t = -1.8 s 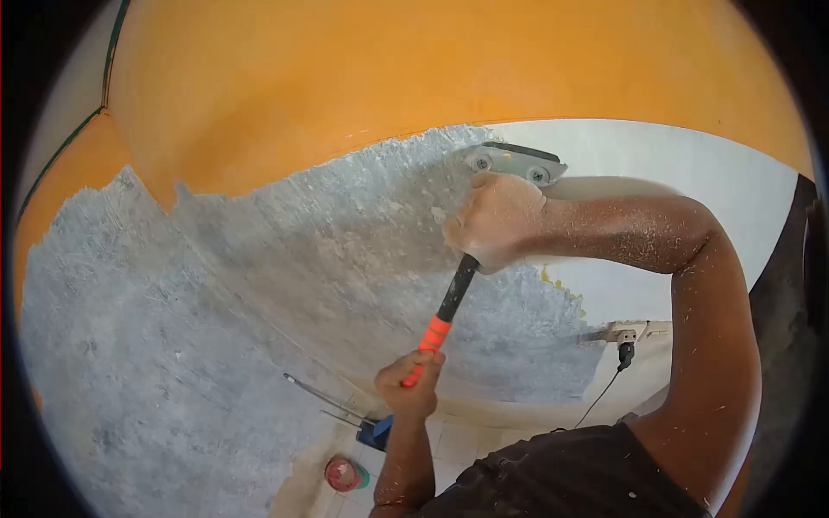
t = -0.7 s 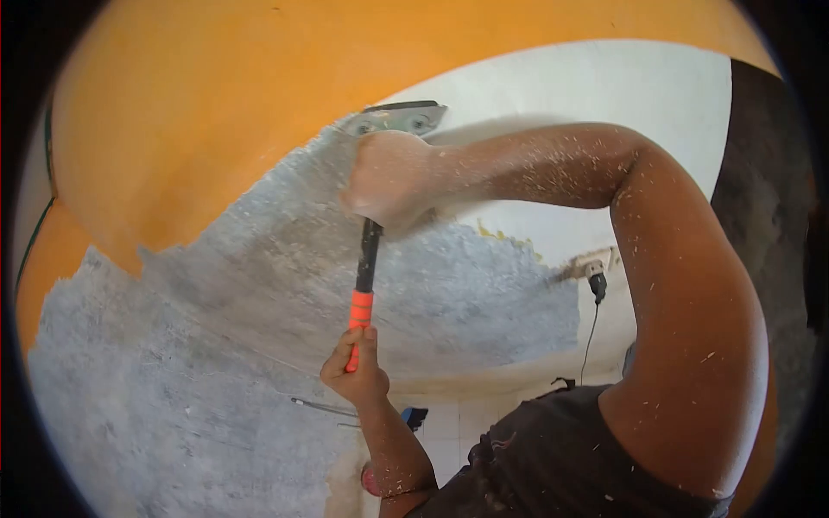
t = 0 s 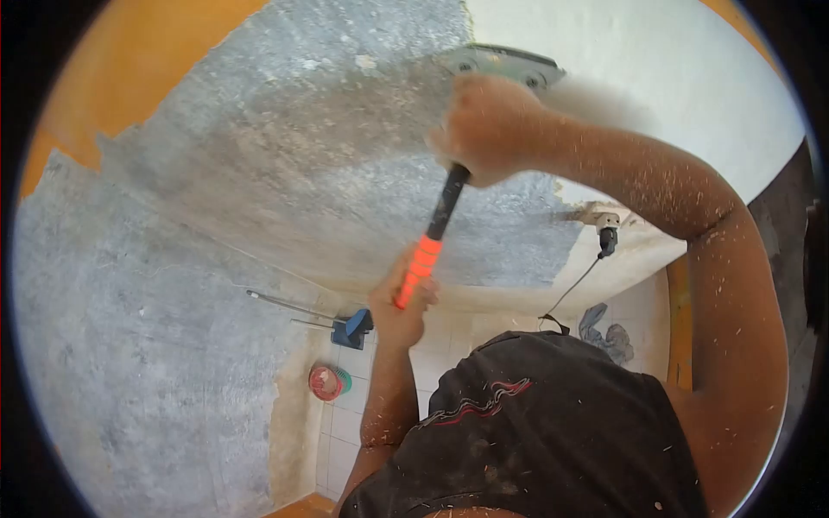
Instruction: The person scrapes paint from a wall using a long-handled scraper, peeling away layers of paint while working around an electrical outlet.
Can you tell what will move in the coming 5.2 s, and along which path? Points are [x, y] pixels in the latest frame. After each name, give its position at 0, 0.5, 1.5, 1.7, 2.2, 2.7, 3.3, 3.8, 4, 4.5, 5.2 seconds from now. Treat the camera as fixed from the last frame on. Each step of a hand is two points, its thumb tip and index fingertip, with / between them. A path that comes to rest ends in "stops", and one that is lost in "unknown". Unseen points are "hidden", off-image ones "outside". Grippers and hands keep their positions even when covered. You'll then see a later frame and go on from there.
long-handled paint scraper with orange and black handle: [457, 176] [497, 239] [519, 252] [526, 239] [540, 233] [535, 237] [541, 234] [535, 250] [531, 239] stops
left hand: [429, 278]/[416, 247] [469, 296]/[459, 296] [508, 317]/[503, 329] [512, 299]/[509, 317] [533, 301]/[527, 320] [531, 299]/[524, 320] [536, 300]/[534, 327] [530, 315]/[526, 336] [527, 309]/[521, 328] [525, 312]/[520, 331] [528, 301]/[528, 323]
right hand: [472, 157]/[474, 148] [496, 261]/[500, 267] [531, 197]/[527, 229] [543, 173]/[535, 215] [548, 163]/[547, 208] [544, 171]/[544, 216] [545, 165]/[550, 209] [545, 188]/[545, 226] [544, 174]/[543, 215] [539, 184]/[540, 221] [528, 177]/[537, 216]

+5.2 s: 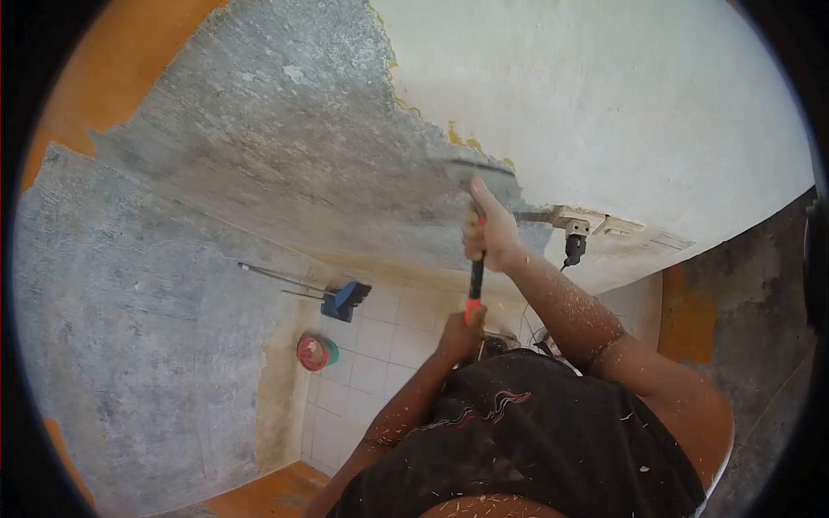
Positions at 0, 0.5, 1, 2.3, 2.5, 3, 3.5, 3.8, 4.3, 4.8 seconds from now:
long-handled paint scraper with orange and black handle: [479, 243] [468, 235] [463, 230] [458, 231] [456, 238] [456, 221] [441, 217] [439, 218] [449, 221] [454, 218]
left hand: [482, 303]/[480, 325] [466, 301]/[463, 324] [472, 296]/[470, 320] [462, 304]/[456, 327] [458, 311]/[450, 334] [462, 299]/[454, 320] [448, 294]/[447, 312] [451, 293]/[450, 321] [460, 294]/[459, 321] [466, 296]/[464, 322]
right hand: [479, 178]/[485, 221] [471, 167]/[473, 213] [455, 160]/[464, 206] [457, 157]/[465, 208] [462, 170]/[467, 218] [456, 145]/[464, 198] [437, 141]/[446, 195] [431, 148]/[443, 197] [443, 146]/[453, 197] [443, 142]/[458, 193]

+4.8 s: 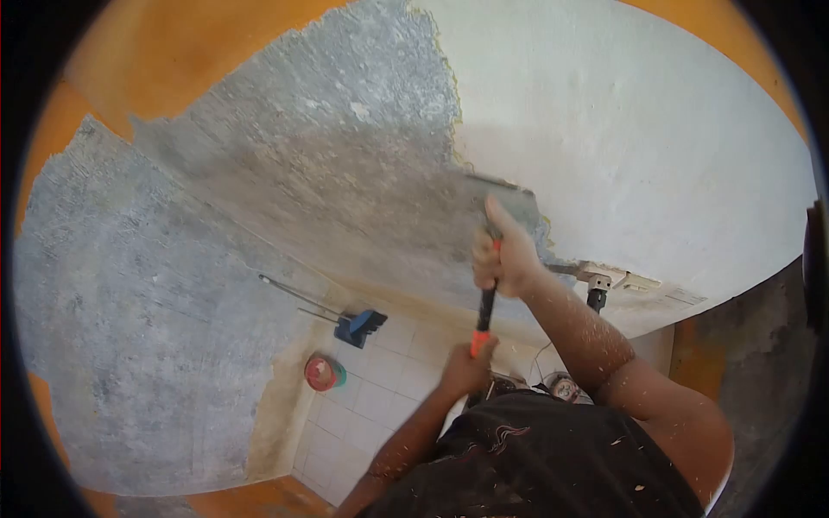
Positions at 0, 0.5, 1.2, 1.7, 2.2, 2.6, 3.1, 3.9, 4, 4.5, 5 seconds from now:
long-handled paint scraper with orange and black handle: [491, 267] [485, 258] [470, 262] [477, 281] [456, 240] [448, 248] [444, 257] [438, 262] [441, 255] [461, 277] [506, 306]
left hand: [492, 339]/[486, 363] [482, 332]/[473, 353] [480, 331]/[473, 355] [482, 339]/[479, 361] [467, 315]/[461, 346] [454, 318]/[450, 348] [449, 326]/[446, 354] [445, 327]/[441, 359] [450, 320]/[443, 351] [459, 338]/[452, 352] [484, 368]/[475, 353]
right hand: [492, 197]/[500, 246] [487, 183]/[493, 236] [464, 195]/[472, 240] [468, 217]/[477, 259] [446, 163]/[457, 216] [444, 171]/[453, 224] [443, 184]/[448, 235] [434, 183]/[444, 236] [434, 172]/[447, 227] [466, 214]/[466, 258] [538, 270]/[530, 288]

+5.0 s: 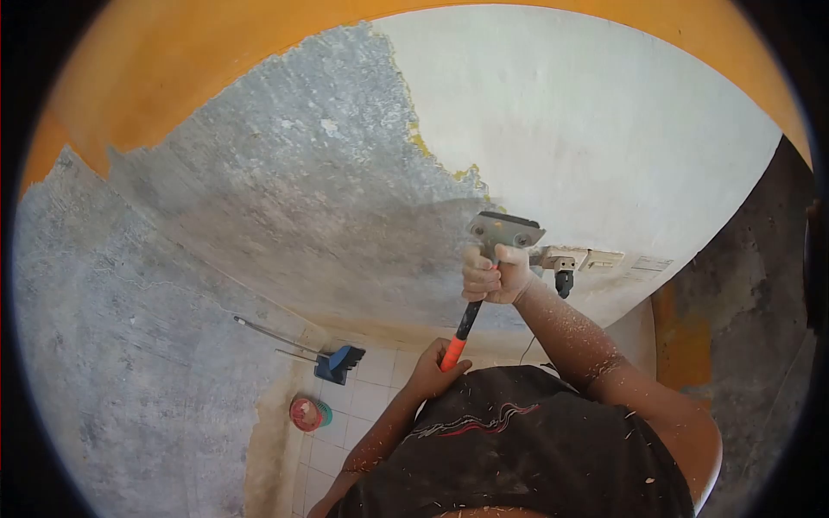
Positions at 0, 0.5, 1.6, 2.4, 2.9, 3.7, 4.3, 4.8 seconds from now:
long-handled paint scraper with orange and black handle: [478, 293] [465, 292] [460, 294] [468, 293] [490, 281] [510, 305] [513, 296] [509, 301]
left hand: [467, 363]/[456, 351] [465, 358]/[458, 364] [449, 355]/[444, 376] [459, 348]/[454, 366] [483, 338]/[474, 348] [501, 352]/[491, 364] [499, 345]/[492, 354] [502, 354]/[493, 361]
right hand: [500, 245]/[496, 266] [472, 227]/[464, 254] [462, 230]/[466, 257] [468, 234]/[475, 261] [492, 222]/[496, 250] [514, 249]/[517, 276] [525, 238]/[523, 268] [513, 244]/[516, 275]

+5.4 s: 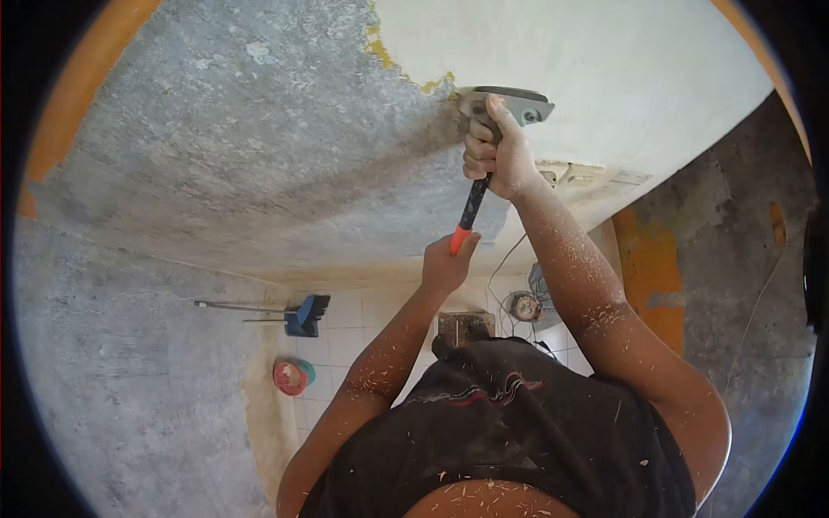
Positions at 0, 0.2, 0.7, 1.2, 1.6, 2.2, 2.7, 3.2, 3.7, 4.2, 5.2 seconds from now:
long-handled paint scraper with orange and black handle: [483, 175] [486, 203] [448, 228] [446, 219] [447, 159] [448, 201] [424, 158] [434, 172] [437, 184] [421, 155] [506, 197]
left hand: [475, 238]/[463, 255] [473, 267]/[466, 282] [439, 290]/[439, 303] [429, 271]/[438, 296] [430, 250]/[436, 266] [449, 270]/[454, 291] [429, 239]/[439, 263] [442, 249]/[445, 272] [451, 260]/[451, 283] [432, 245]/[441, 274] [483, 262]/[475, 278]
right hand: [496, 97]/[498, 140] [497, 140]/[493, 164] [463, 178]/[445, 188] [451, 152]/[445, 173] [455, 82]/[447, 113] [435, 133]/[439, 162] [405, 97]/[418, 144] [413, 99]/[428, 144] [417, 121]/[427, 159] [398, 82]/[408, 127] [536, 139]/[521, 161]

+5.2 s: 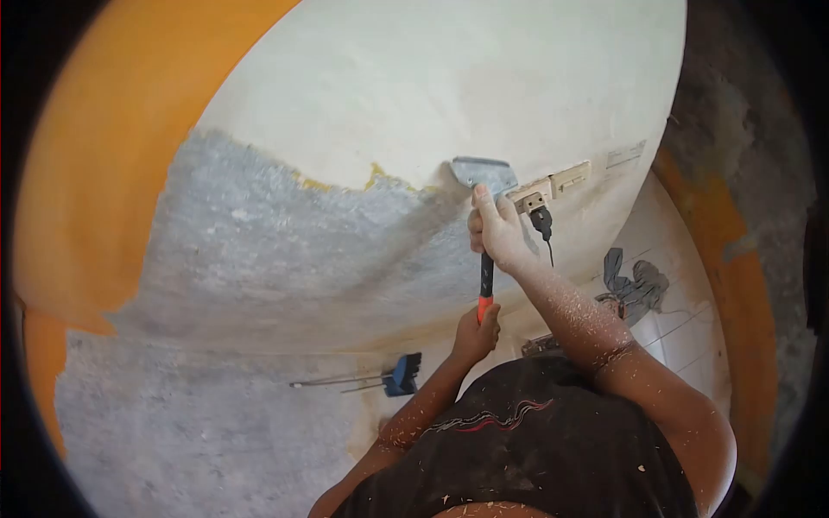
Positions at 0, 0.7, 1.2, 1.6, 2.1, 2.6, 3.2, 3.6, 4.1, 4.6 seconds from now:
long-handled paint scraper with orange and black handle: [487, 242] [498, 220] [480, 232] [468, 210] [441, 268] [416, 250] [411, 245] [392, 246] [398, 268] [372, 257]
left hand: [495, 304]/[494, 320] [493, 290]/[493, 312] [486, 296]/[492, 323] [483, 281]/[488, 308] [454, 317]/[485, 332] [463, 310]/[474, 323] [465, 305]/[472, 319] [449, 308]/[454, 321] [441, 326]/[440, 335] [421, 319]/[424, 327]
right hand: [481, 182]/[480, 207] [502, 159]/[501, 190] [473, 181]/[475, 214] [461, 153]/[457, 186] [396, 217]/[415, 238] [368, 217]/[393, 233] [358, 208]/[386, 223] [339, 204]/[362, 221] [355, 213]/[372, 240] [324, 193]/[347, 225]

